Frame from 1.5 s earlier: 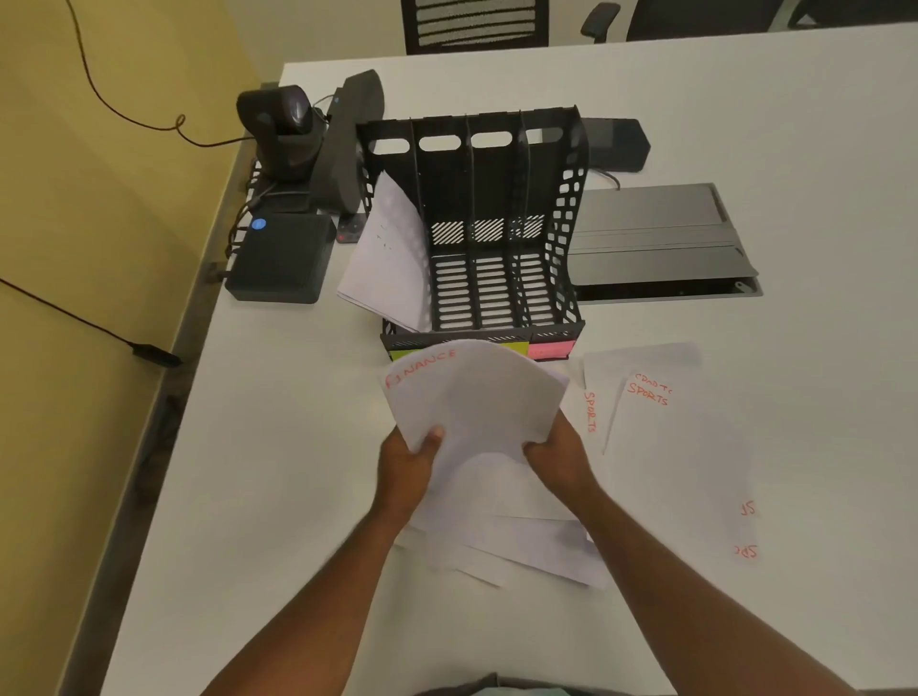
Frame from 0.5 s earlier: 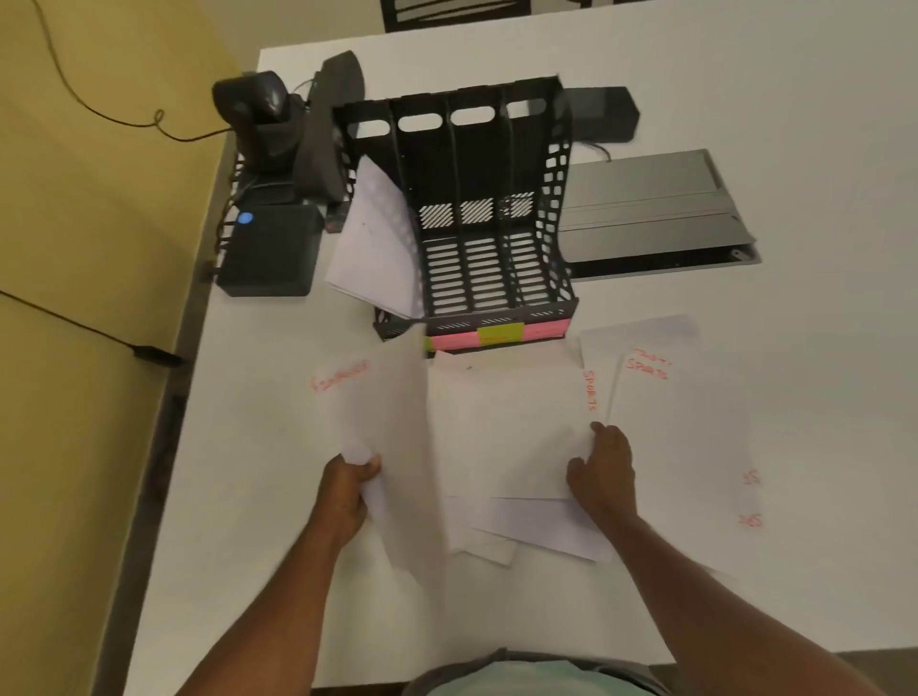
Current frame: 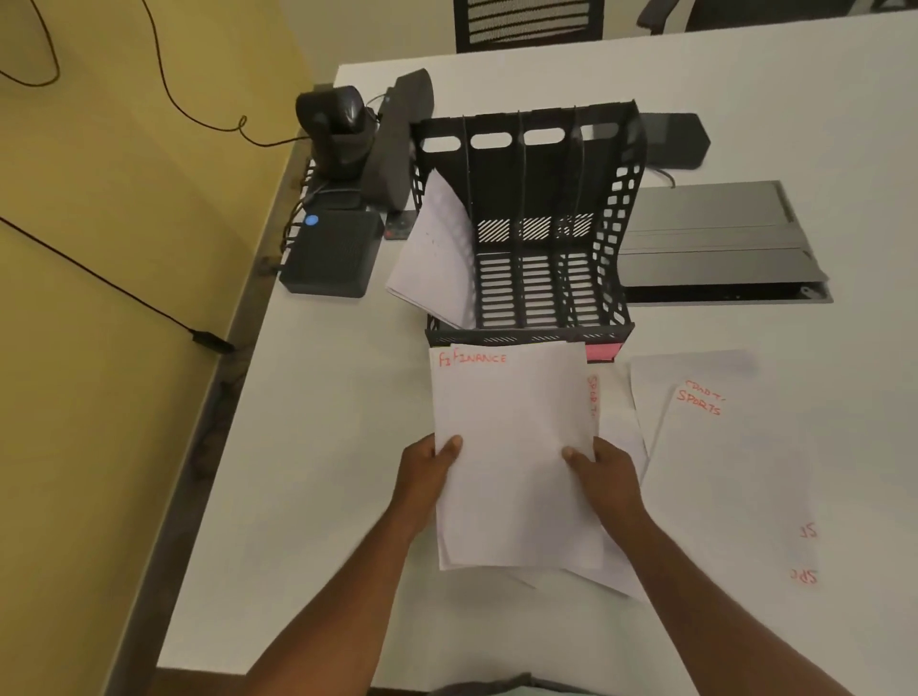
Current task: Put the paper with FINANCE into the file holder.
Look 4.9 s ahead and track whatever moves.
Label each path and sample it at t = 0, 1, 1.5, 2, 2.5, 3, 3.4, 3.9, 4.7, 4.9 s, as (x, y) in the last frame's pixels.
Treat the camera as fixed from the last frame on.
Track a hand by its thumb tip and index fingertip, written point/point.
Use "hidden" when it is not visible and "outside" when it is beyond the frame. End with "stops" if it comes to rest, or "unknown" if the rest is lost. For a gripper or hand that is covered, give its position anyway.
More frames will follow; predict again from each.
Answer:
stack of FINANCE papers: (516, 456) (421, 463) (408, 458) (434, 453) (449, 464) (465, 457) (468, 460) (489, 446) (523, 462) (528, 459)
single FINANCE sheet: (610, 560) (610, 560) (610, 560) (610, 560) (610, 560) (640, 510) (648, 510) hidden (562, 477) (539, 468)
bunch of SPORTS papers: (729, 488) (729, 488) (729, 488) (788, 471) (771, 464) stops
left hand: (459, 440)/(462, 437) (391, 466)/(395, 448) (398, 465)/(405, 444) (418, 452)/(429, 432) (421, 457)/(424, 437) (430, 451)/(433, 431) (428, 454)/(429, 433) (444, 426)/(448, 418) (483, 404)/(496, 415) (483, 420)/(483, 416)
right hand: (571, 446)/(573, 442) (617, 468)/(645, 454) (657, 532)/(685, 492) (709, 505)/(729, 453) (632, 473)/(637, 437) (633, 465)/(636, 438) (627, 459)/(630, 442) (654, 383)/(640, 373) (509, 347)/(494, 329) (513, 314)/(521, 260)

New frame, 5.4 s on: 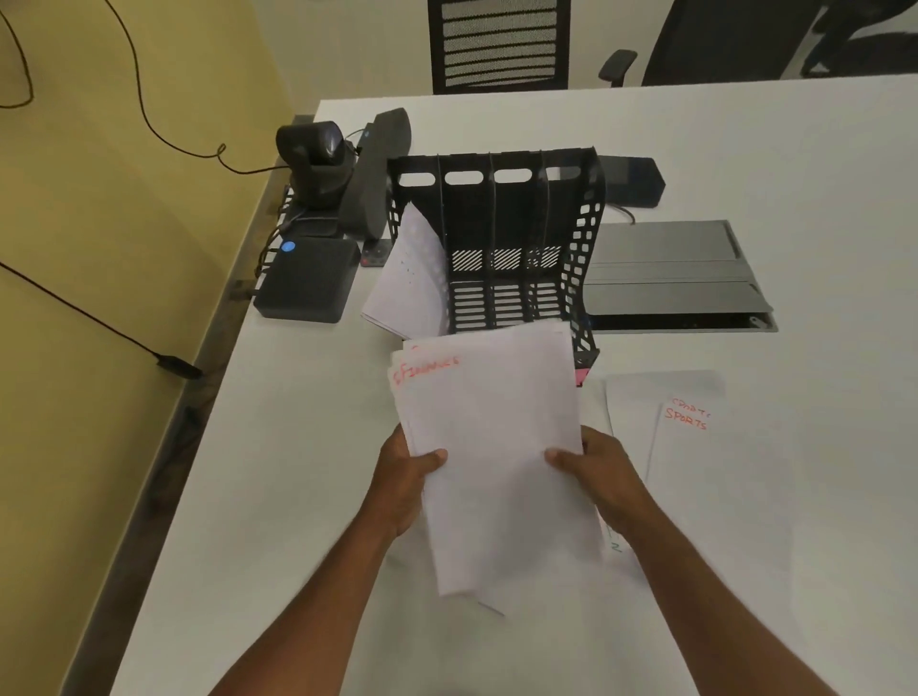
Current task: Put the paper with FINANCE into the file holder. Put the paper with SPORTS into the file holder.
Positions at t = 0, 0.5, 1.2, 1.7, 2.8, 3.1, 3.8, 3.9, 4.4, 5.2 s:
stack of FINANCE papers: (495, 452) (495, 449) (479, 436) (539, 268) (521, 285) (502, 284) stops
white SPORTS sheet: (565, 448) (565, 448) (565, 448) (565, 448) (565, 448) (565, 448) (578, 502) (585, 524) (567, 516) (543, 491)
bunch of SPORTS papers: (717, 495) (717, 495) (717, 495) (717, 495) (717, 495) (717, 495) (717, 495) (717, 495) (717, 495) (704, 470)
left hand: (449, 456)/(439, 417) (455, 475)/(440, 438) (437, 435)/(438, 404) (540, 307)/(555, 301) (503, 301)/(508, 301) (423, 443)/(410, 431) (473, 518)/(472, 511) (460, 500)/(457, 491) (456, 495)/(460, 484) (449, 484)/(443, 437)
right hand: (550, 448)/(546, 432) (536, 467)/(540, 432) (538, 461)/(528, 452) (570, 333)/(567, 317) (560, 334)/(553, 323) (597, 460)/(603, 453) (588, 506)/(582, 497) (598, 505)/(585, 498) (629, 509)/(682, 491) (673, 516)/(666, 506)

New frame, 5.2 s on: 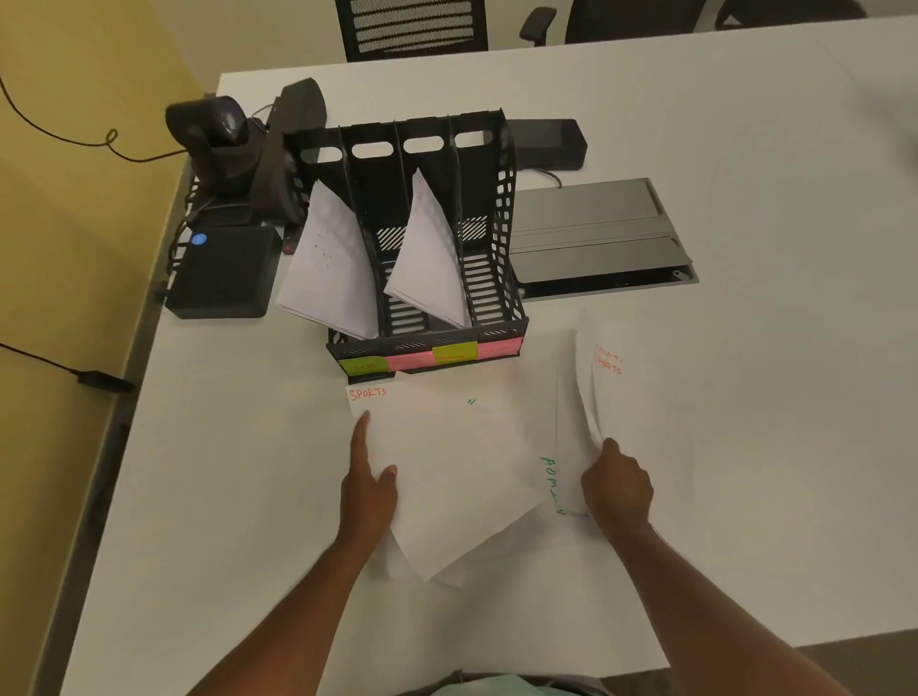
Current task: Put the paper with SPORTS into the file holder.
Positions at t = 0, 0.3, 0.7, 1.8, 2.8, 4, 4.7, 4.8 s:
white SPORTS sheet: (438, 471) (408, 509) (363, 535) (251, 494) (334, 505) (320, 497) (386, 508) (390, 510)
bunch of SPORTS papers: (631, 423) (494, 439) (459, 464) (454, 446) (433, 471) (446, 486) (430, 495) (424, 495)
white SPORTS sheet: hidden hidden (432, 466) (519, 488) stops
left hand: (390, 470)/(379, 423) (368, 491)/(389, 471) (338, 510)/(360, 487) (212, 488)/(228, 475) (360, 440)/(381, 445) (385, 483)/(390, 485) (378, 497)/(373, 482) (378, 495)/(343, 469)
right hand: (608, 470)/(602, 461) (494, 554)/(487, 521) (511, 484)/(500, 474) (496, 434)/(482, 425) (416, 499)/(426, 531) (407, 525)/(405, 520) (503, 476)/(502, 464) (495, 470)/(485, 455)

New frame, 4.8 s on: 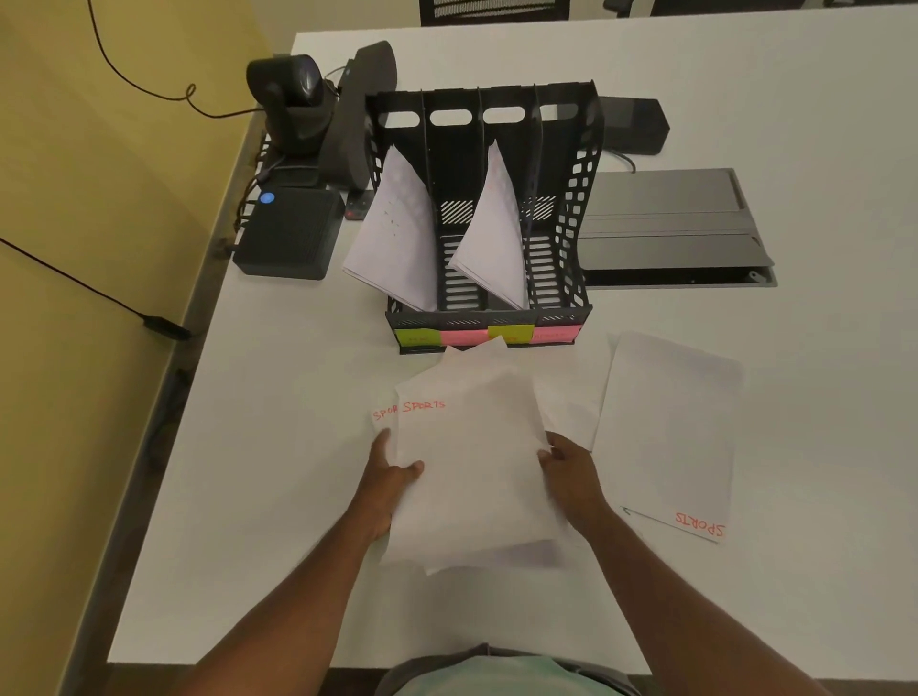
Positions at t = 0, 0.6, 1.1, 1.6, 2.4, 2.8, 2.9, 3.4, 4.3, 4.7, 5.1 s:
white SPORTS sheet: (462, 481) (378, 464) (377, 470) (419, 481) (440, 498) (424, 457) (431, 475) (450, 457) (473, 469) (467, 386) (435, 426)
bunch of SPORTS papers: (470, 471) (382, 464) (380, 470) (422, 481) (445, 498) (427, 457) (434, 475) (454, 458) (476, 469) (467, 386) (435, 426)
white SPORTS sheet: (571, 476) (571, 476) (490, 434) (473, 370) (460, 449) (455, 427) (481, 399) (523, 431) (477, 469) (465, 385) (440, 427)
left hand: (423, 465)/(389, 436) (366, 469)/(364, 454) (359, 478)/(353, 459) (379, 470)/(381, 451) (398, 454)/(405, 448) (391, 449)/(397, 442) (391, 449)/(393, 437) (427, 424)/(430, 416) (454, 447)/(450, 424) (434, 416)/(416, 382) (411, 419)/(406, 413)
right hand: (541, 456)/(530, 440) (557, 456)/(570, 444) (561, 437)/(552, 434) (598, 370)/(576, 371) (555, 438)/(539, 427) (566, 381)/(550, 373) (575, 346)/(552, 342) (462, 370)/(433, 369) (526, 451)/(526, 442) (524, 396)/(525, 383) (543, 455)/(540, 419)

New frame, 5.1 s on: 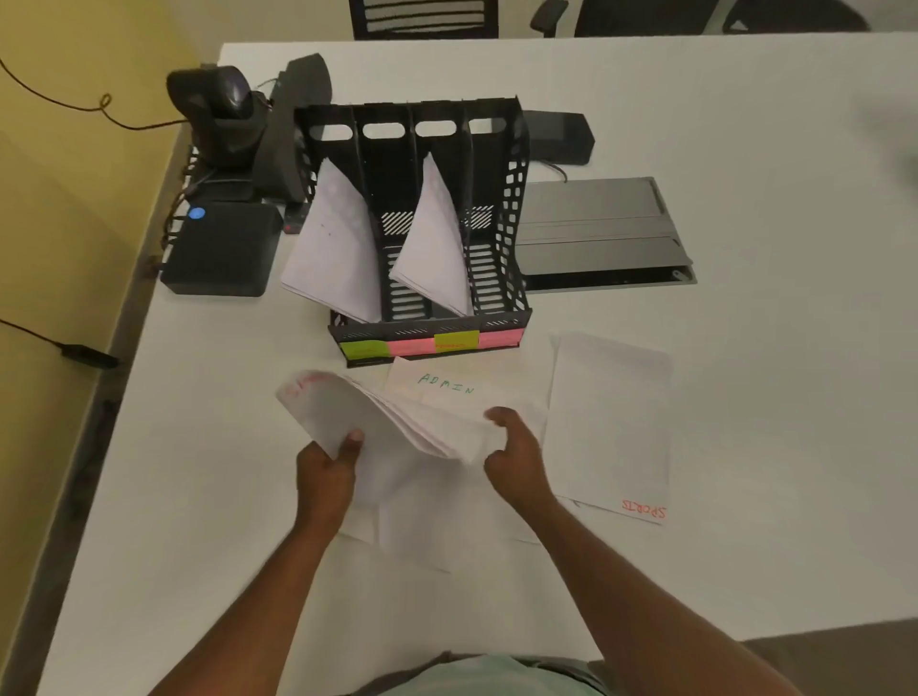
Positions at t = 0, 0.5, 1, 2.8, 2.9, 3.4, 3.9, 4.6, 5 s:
white SPORTS sheet: (384, 438) (400, 429) (401, 431) (403, 465) (399, 458) (445, 454) (430, 433) (431, 423) (427, 437)
bunch of SPORTS papers: (384, 438) (400, 429) (401, 431) (403, 465) (399, 458) (445, 454) (430, 433) (431, 423) (438, 433)
white SPORTS sheet: (608, 425) (608, 425) (608, 425) (443, 390) (445, 455) (441, 450) (424, 432) (422, 420) (436, 426)
left hand: (358, 432)/(353, 427) (349, 444)/(346, 434) (352, 445)/(348, 433) (344, 397)/(391, 415) (351, 394)/(396, 410) (398, 426)/(397, 407) (392, 435)/(370, 396) (357, 416)/(370, 398) (371, 407)/(370, 405)
right hand: (493, 457)/(488, 421) (550, 471)/(590, 447) (546, 498)/(586, 448) (479, 325)/(478, 315) (501, 337)/(492, 332) (524, 329)/(520, 322) (489, 408)/(488, 388) (489, 402)/(487, 403) (499, 412)/(498, 407)

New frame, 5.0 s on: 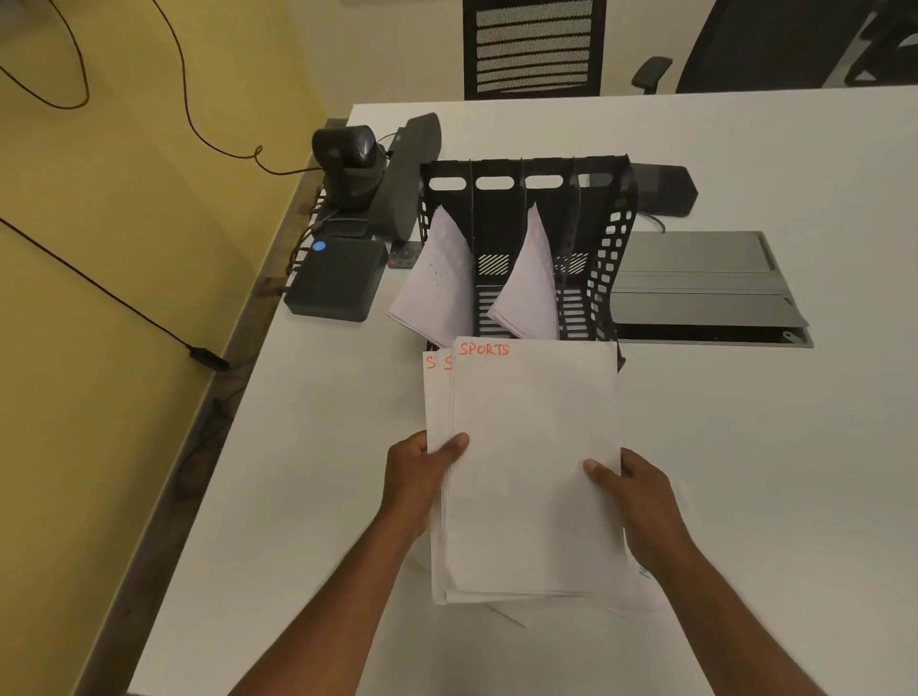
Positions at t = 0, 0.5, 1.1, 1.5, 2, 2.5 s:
white SPORTS sheet: (514, 476) (502, 475) (505, 477) (486, 468) (509, 481) (487, 473)
bunch of SPORTS papers: (525, 474) (530, 469) (536, 469) (536, 462) (540, 466) (552, 457)
white SPORTS sheet: (535, 468) (548, 465) (551, 464) (576, 456) (559, 453) (595, 435)
left hand: (463, 439)/(462, 436) (453, 432)/(451, 424) (465, 438)/(470, 430) (444, 425)/(442, 431) (464, 424)/(475, 425) (448, 429)/(430, 390)
right hand: (589, 462)/(587, 456) (600, 471)/(596, 462) (598, 472)/(595, 457) (624, 469)/(620, 458) (614, 460)/(611, 449) (644, 450)/(643, 440)

